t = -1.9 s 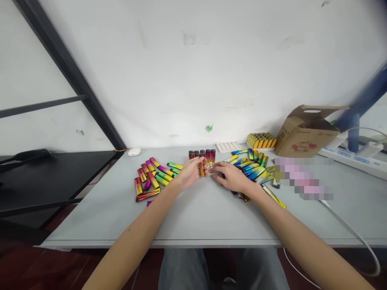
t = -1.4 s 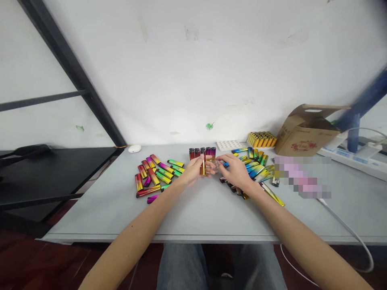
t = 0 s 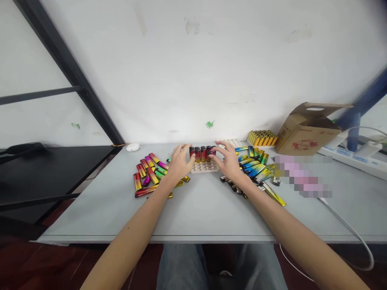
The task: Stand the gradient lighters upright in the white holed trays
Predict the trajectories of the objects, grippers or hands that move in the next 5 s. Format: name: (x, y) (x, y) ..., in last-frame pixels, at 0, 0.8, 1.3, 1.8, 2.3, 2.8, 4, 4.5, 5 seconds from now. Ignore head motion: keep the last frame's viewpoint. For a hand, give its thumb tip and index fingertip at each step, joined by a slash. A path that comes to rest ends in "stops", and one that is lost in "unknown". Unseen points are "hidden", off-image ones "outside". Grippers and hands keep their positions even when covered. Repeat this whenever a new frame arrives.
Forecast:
red-gold gradient lighter: (154, 159) (154, 159) (155, 159) (155, 159) (155, 159) (163, 156) (196, 159) (197, 163) (189, 161)
left hand: (193, 154)/(194, 145) (202, 170)/(195, 144) (183, 163)/(182, 155) (142, 149)/(151, 144) (158, 157)/(158, 154) (162, 157)/(165, 150) (199, 162)/(200, 156) (198, 157)/(201, 165) (189, 154)/(188, 166)
right hand: (212, 154)/(211, 151) (215, 157)/(210, 147) (218, 163)/(218, 160) (216, 169)/(212, 165) stops

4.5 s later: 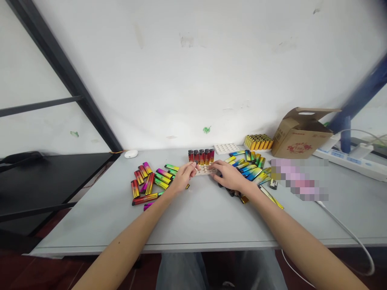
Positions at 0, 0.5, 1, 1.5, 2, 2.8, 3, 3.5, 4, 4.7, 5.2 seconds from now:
red-gold gradient lighter: (194, 169) (185, 167) (189, 168) (192, 171) (191, 170) (190, 166) (192, 165) (201, 168) (214, 152) (213, 156) (212, 156)
left hand: (195, 163)/(198, 171) (186, 160)/(186, 172) (189, 156)/(192, 165) (193, 164)/(194, 168) (194, 164)/(194, 167) (190, 156)/(197, 165) (196, 159)/(199, 162) (201, 163)/(209, 171) (190, 156)/(201, 163) (198, 173)/(202, 173) (197, 177)/(204, 174)
right hand: (213, 174)/(209, 170) (213, 175)/(209, 171) (213, 175)/(209, 170) (213, 175)/(209, 170) (213, 176)/(209, 171) (213, 176)/(209, 170) (213, 176)/(209, 171) (215, 157)/(208, 156) (219, 153)/(218, 149) (216, 157)/(216, 153) (217, 157)/(214, 150)

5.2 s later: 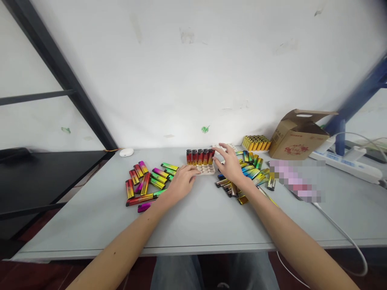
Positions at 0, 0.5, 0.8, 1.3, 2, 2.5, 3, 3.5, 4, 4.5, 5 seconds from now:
green-gold gradient lighter: (169, 166) (169, 166) (169, 166) (169, 166) (169, 166) (169, 166) (169, 166) (169, 166) (174, 166) (173, 166) (177, 160)
left hand: (194, 177)/(202, 175) (194, 176)/(202, 175) (193, 176)/(202, 175) (198, 180)/(205, 173) (191, 176)/(202, 174) (190, 179)/(199, 172) (194, 179)/(200, 172) (172, 162)/(172, 165) (173, 162)/(175, 164) (181, 167)/(169, 165) (180, 163)/(178, 154)
right hand: (215, 157)/(212, 150) (216, 156)/(213, 152) (216, 157)/(212, 148) (211, 172)/(215, 164) stops

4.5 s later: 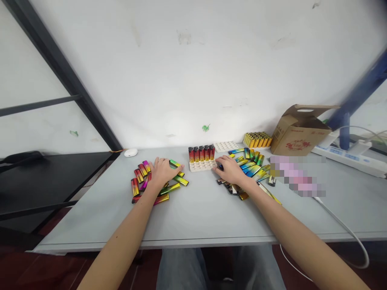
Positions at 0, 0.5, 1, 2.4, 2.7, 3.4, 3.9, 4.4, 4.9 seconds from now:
green-gold gradient lighter: (175, 164) (179, 158) (189, 166) (185, 157) (187, 157) (192, 157) stops
green-gold gradient lighter: (180, 180) (180, 180) (180, 180) (180, 180) (180, 180) (180, 180) (180, 180) (180, 180) (181, 172)
left hand: (183, 166)/(172, 163) (182, 161)/(180, 153) (188, 155)/(192, 167) (186, 153)/(191, 156) (189, 157)/(192, 156) (193, 161)/(191, 157) (191, 158)/(190, 161) (183, 182)/(184, 168) (183, 177)/(182, 168)

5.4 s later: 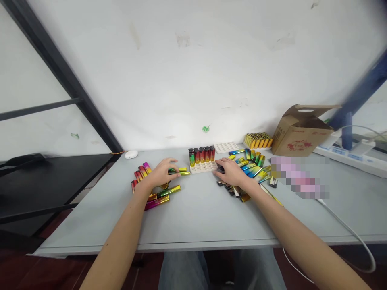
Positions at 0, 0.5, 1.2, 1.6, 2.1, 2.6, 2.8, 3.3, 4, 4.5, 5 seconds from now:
green-gold gradient lighter: (181, 173) (181, 158) (180, 160) (182, 165) (184, 167) (186, 168) (187, 168) (185, 162) (196, 161) (194, 158) (194, 157)
left hand: (182, 175)/(179, 175) (180, 158)/(176, 153) (179, 151)/(184, 152) (178, 152)/(184, 165) (184, 160)/(186, 167) (187, 162)/(188, 168) (187, 159)/(190, 167) (189, 157)/(192, 160) (202, 162)/(201, 158) (197, 160)/(196, 149) (196, 158)/(194, 153)

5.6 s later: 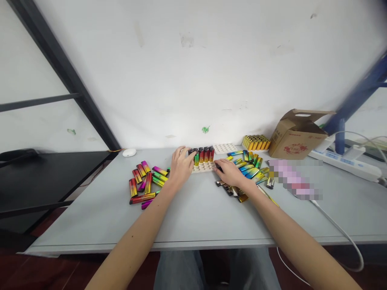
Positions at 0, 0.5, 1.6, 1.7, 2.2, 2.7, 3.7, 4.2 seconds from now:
green-gold gradient lighter: hidden (177, 168) (179, 160) (180, 160) (186, 166) (190, 169) (187, 168) (188, 167)
left hand: (191, 158)/(197, 152) (175, 172)/(174, 169) (176, 150)/(186, 155) (178, 150)/(186, 158) (186, 157)/(189, 165) (190, 162)/(191, 168) (187, 159)/(189, 166) (195, 162)/(192, 163)

